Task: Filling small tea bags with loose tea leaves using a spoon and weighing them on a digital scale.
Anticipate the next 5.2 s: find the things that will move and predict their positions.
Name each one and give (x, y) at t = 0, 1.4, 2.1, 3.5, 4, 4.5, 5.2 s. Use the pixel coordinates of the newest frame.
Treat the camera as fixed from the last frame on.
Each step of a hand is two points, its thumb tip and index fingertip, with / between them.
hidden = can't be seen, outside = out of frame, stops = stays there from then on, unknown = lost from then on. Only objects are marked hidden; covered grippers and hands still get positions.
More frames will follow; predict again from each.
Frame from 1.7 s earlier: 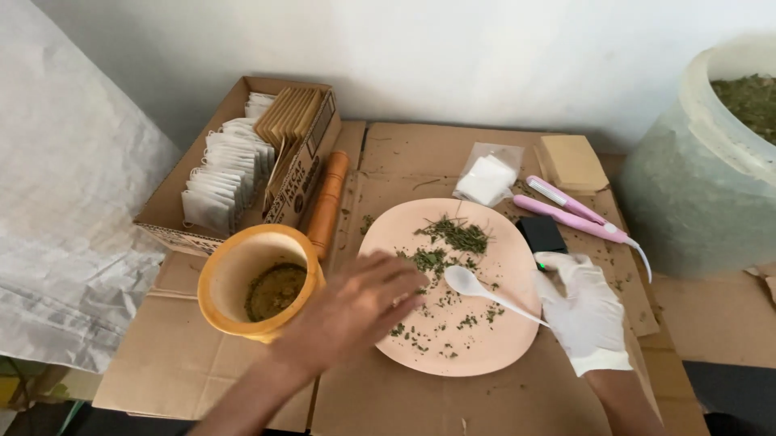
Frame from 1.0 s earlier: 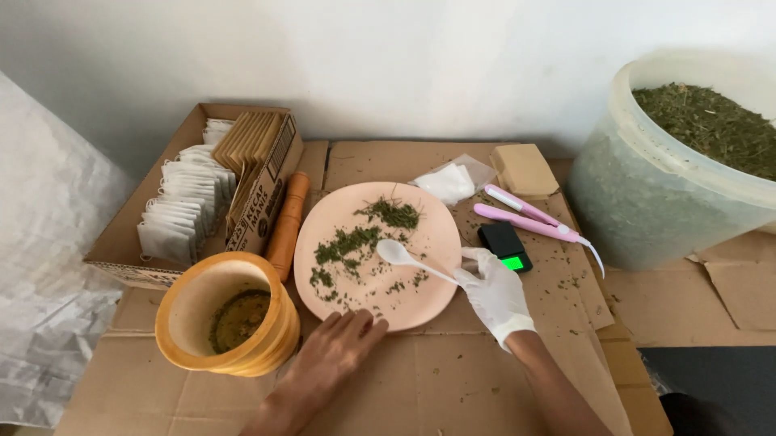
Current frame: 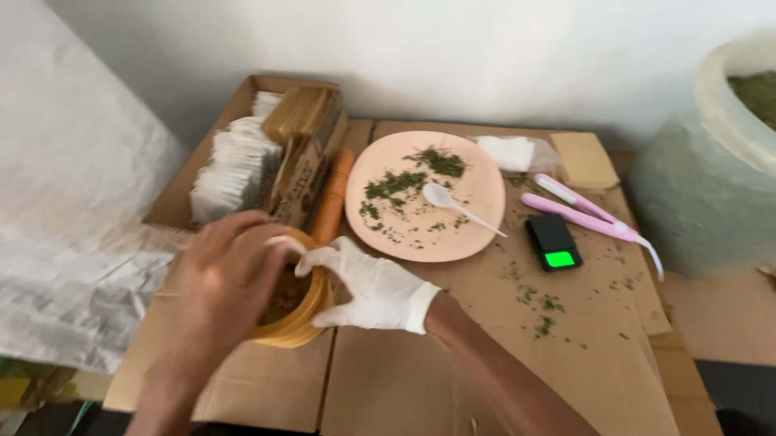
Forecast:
wooden mortar: (279, 291) (516, 281) (580, 269) (592, 256) stops
left hand: (289, 249)/(290, 231) (632, 349)/(591, 242) (707, 319)/(684, 209) (721, 304)/(686, 188) (715, 311)/(680, 196) (720, 311)/(677, 194) (709, 312)/(670, 193)
right hand: (319, 317)/(306, 271) outside/(744, 153) (763, 147)/(747, 134) (753, 141)/(740, 130) outside outside (734, 144)/(699, 128)

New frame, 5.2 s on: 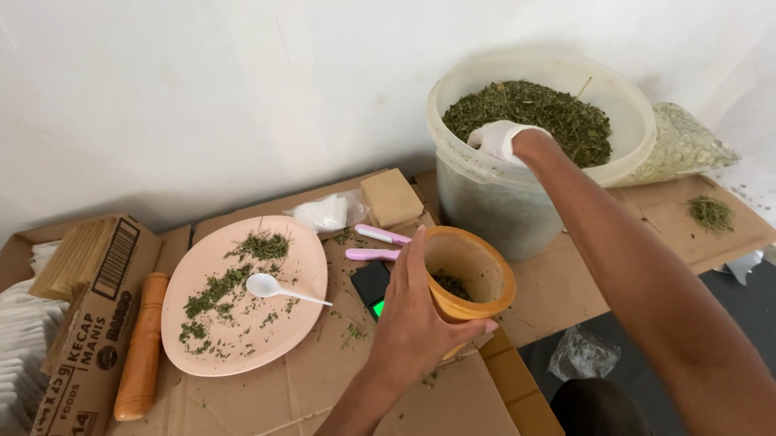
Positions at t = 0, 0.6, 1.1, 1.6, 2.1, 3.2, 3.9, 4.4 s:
wooden mortar: (460, 281) (462, 274) (461, 276) (459, 273) (459, 273) (461, 274) (464, 276) (464, 300)
left hand: (493, 327)/(423, 227) (496, 319)/(422, 217) (495, 318)/(421, 216) (493, 317)/(421, 216) (491, 321)/(419, 218) (493, 319)/(422, 218) (495, 321)/(425, 221) (491, 349)/(422, 252)
right hand: (491, 156)/(469, 148) (482, 147)/(472, 146) (510, 115)/(506, 107) (492, 175)/(476, 168) (493, 128)/(497, 126) (505, 123)/(503, 114) (475, 251)/(441, 231) (450, 311)/(454, 304)

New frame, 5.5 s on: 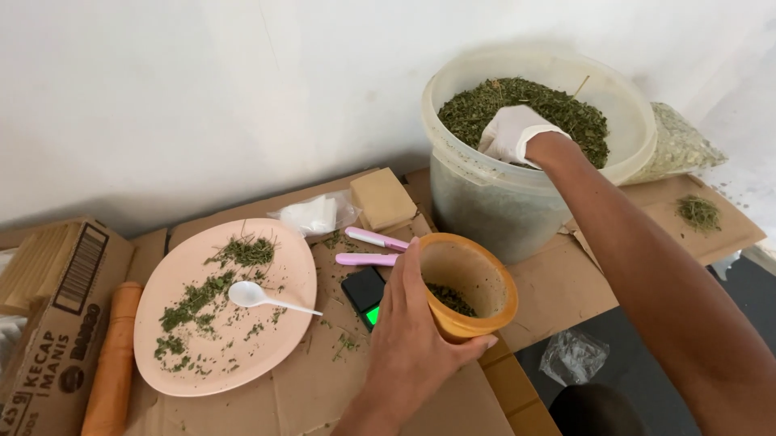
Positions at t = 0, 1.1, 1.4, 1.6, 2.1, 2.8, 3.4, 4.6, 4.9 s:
wooden mortar: (458, 292) (457, 286) (455, 288) (452, 288) (456, 286) (371, 391) outside outside outside
left hand: (492, 342)/(414, 243) (491, 337)/(414, 237) (488, 338)/(412, 238) (486, 337)/(407, 238) (488, 340)/(409, 239) outside/(286, 338) outside/(133, 393) outside/(111, 412) outside/(110, 413)
right hand: (488, 150)/(475, 152) (482, 223)/(465, 215) (486, 133)/(482, 133) (493, 159)/(484, 163) (486, 150)/(480, 142) (377, 351)/(414, 356) (213, 378)/(222, 353) outside (254, 413)/(253, 408)

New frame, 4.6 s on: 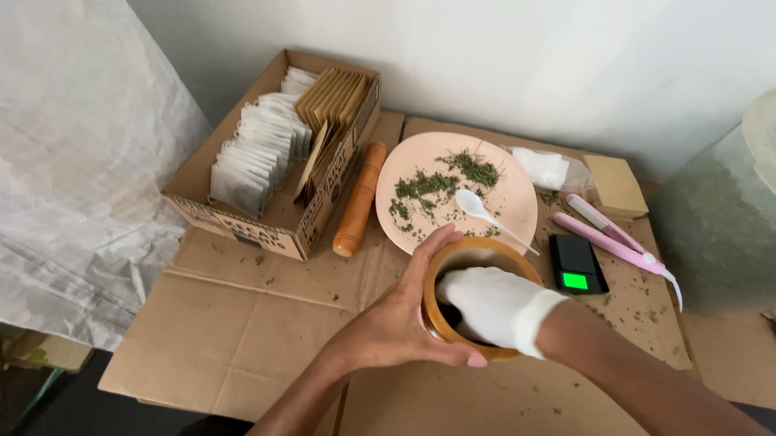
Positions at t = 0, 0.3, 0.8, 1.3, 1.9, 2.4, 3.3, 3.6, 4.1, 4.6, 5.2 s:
wooden pestle: (360, 199) (360, 199) (360, 199) (363, 196) (409, 159) (541, 189) (537, 260) (524, 252) (547, 268) (507, 265) (526, 270)
left hand: (476, 364)/(452, 228) (477, 367)/(452, 228) (477, 364)/(456, 231) (381, 251)/(361, 212) (390, 233)/(375, 191) (429, 261)/(420, 218) (502, 272)/(487, 224) (458, 260)/(479, 215) (438, 243)/(488, 235) (438, 240)/(482, 244) (443, 233)/(487, 238)
right hand: (474, 327)/(454, 321) (481, 294)/(472, 291) (489, 302)/(469, 287) (464, 219)/(459, 208) (428, 187)/(422, 188) (555, 166)/(522, 155) (577, 189)/(539, 245) (584, 165)/(544, 227) (650, 169)/(570, 231) (575, 180)/(531, 223) (579, 187)/(536, 230)

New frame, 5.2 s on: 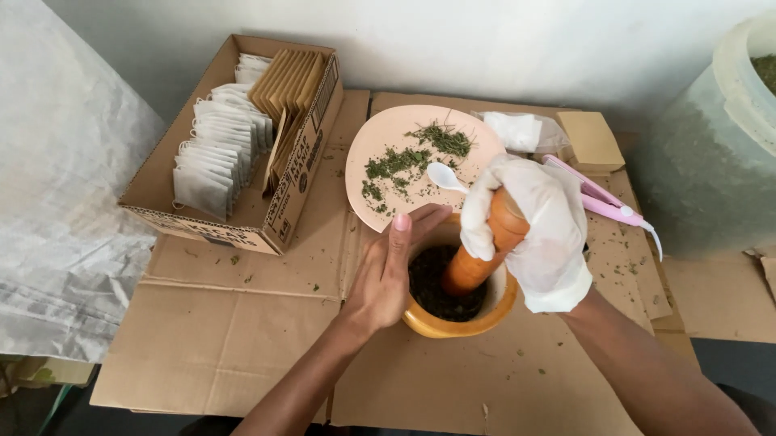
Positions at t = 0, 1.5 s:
right hand: (528, 153)/(489, 202) (496, 162)/(481, 228)

